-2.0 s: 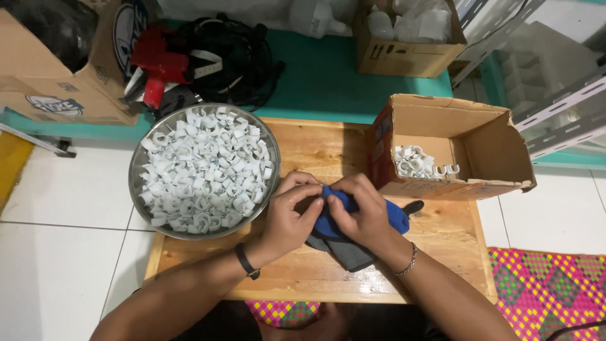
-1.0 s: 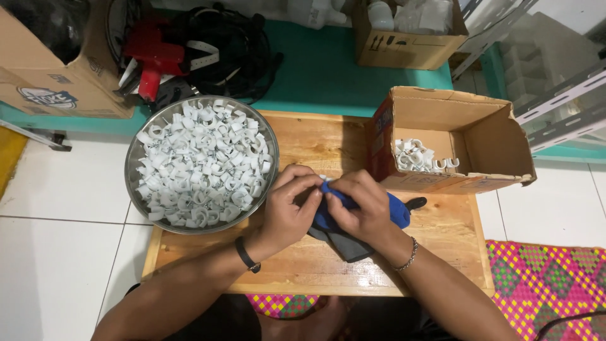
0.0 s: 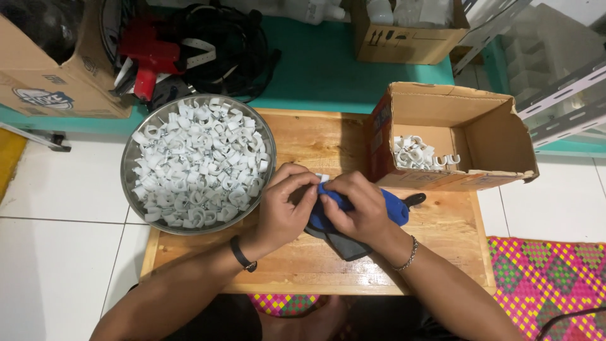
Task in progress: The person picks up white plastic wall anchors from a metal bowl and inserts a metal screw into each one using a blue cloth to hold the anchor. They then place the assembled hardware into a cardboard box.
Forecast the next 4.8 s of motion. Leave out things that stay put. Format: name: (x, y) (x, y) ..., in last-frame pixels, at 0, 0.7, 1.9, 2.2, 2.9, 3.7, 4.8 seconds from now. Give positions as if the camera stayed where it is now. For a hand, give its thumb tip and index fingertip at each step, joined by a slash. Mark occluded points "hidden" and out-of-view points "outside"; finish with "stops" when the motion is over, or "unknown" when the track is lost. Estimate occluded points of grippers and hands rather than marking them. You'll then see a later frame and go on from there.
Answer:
white plastic clip with nail: (323, 178) (325, 181) (326, 192) (325, 184) (325, 181) (323, 183) (319, 180)
left hand: (315, 182)/(319, 180) (318, 186)/(322, 184) (329, 200)/(330, 189) (326, 190)/(325, 182) (326, 185)/(327, 187) (315, 181)/(321, 184) (324, 188)/(319, 177)
right hand: (323, 195)/(324, 188) (323, 199)/(323, 191) (335, 188)/(335, 180) (335, 187)/(335, 180) (332, 186)/(336, 184) (324, 192)/(329, 189) (343, 179)/(343, 175)

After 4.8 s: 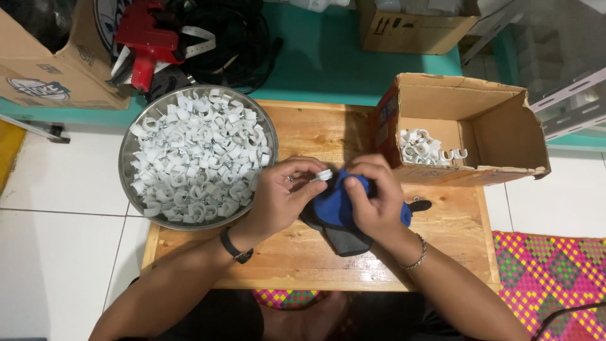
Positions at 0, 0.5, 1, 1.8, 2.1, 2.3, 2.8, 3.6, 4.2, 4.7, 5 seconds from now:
right hand: (348, 174)/(348, 170) (332, 188)/(335, 179) (337, 182)/(340, 175) (337, 184)/(338, 178) (338, 183)/(338, 176) (332, 192)/(332, 185) (335, 188)/(333, 180) (333, 185)/(332, 180) (327, 193)/(326, 189) (339, 183)/(339, 176) (337, 183)/(339, 175)

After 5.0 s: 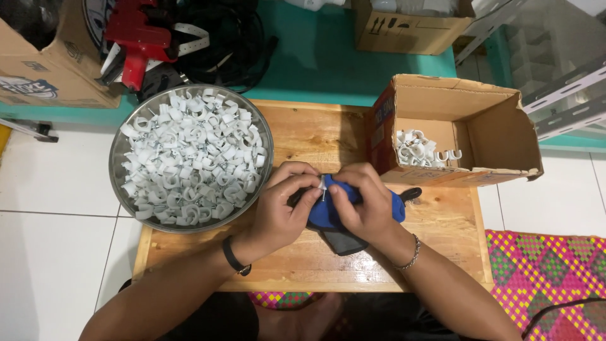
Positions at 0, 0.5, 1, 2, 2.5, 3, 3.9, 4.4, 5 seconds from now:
left hand: (318, 185)/(321, 183) (318, 184)/(320, 181) (321, 186)/(322, 184) (320, 188)/(323, 187) (327, 195)/(327, 194) (321, 185)/(320, 184) (316, 181)/(318, 178) stops
right hand: (333, 185)/(334, 177) (329, 193)/(330, 187) (333, 186)/(332, 181) (333, 195)/(332, 193) (339, 186)/(335, 182) (329, 191)/(329, 184) (331, 182)/(330, 176) (330, 189)/(333, 184) (325, 194)/(326, 189)

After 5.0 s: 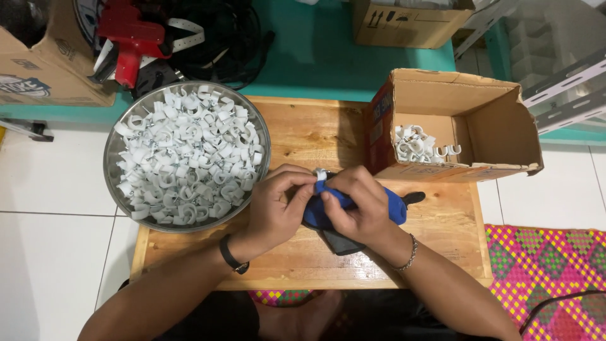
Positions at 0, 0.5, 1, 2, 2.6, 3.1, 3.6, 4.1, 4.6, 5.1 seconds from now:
white plastic clip with nail: (321, 175) (323, 177) (324, 187) (319, 186) (322, 188) stops
left hand: (314, 181)/(317, 178) (318, 183)/(320, 181) (326, 193)/(332, 177) (322, 187)/(329, 178) (323, 191)/(330, 181) (321, 191)/(329, 181) (321, 192)/(329, 183) (322, 190)/(329, 182) (320, 192)/(325, 182) (322, 195)/(326, 184)
right hand: (324, 191)/(325, 186) (328, 190)/(329, 182) (336, 194)/(336, 187) (335, 185)/(335, 181) (336, 183)/(337, 180) (330, 189)/(330, 184) (330, 190)/(331, 185) (339, 180)/(338, 177) (331, 191)/(334, 185) (337, 182)/(336, 180)

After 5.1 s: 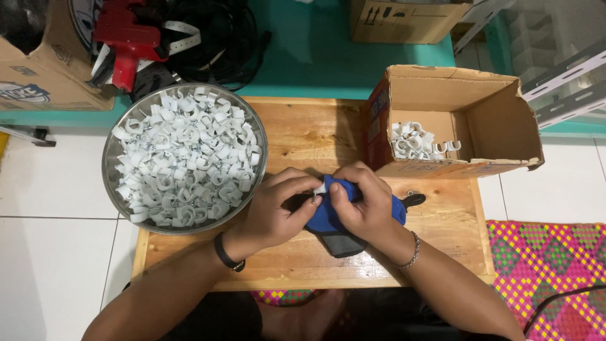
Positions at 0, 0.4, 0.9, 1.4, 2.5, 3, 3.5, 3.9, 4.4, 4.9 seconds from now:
blue and grey cloth: (345, 214) (342, 214) (340, 216) (344, 213) (344, 212) (347, 213) (343, 212) (344, 215) (471, 195) (461, 195)
white plastic clip with nail: (320, 189) (324, 186) (318, 176) (317, 180) (314, 175) (323, 184) (319, 180) (325, 175) (454, 133) hidden
left hand: (319, 195)/(323, 184) (322, 194)/(327, 184) (317, 185)/(316, 178) (319, 186)/(317, 188) (312, 178)/(316, 182) (325, 192)/(325, 189) (320, 188)/(322, 185) (324, 179)/(327, 178) (457, 136)/(454, 135) (446, 130)/(449, 128)
right hand: (334, 182)/(333, 179) (336, 173)/(334, 169) (325, 190)/(326, 184) (325, 186)/(327, 182) (321, 190)/(324, 187) (336, 179)/(335, 175) (330, 181)/(328, 177) (342, 169)/(339, 163) (500, 137)/(506, 135) (488, 135)/(483, 131)

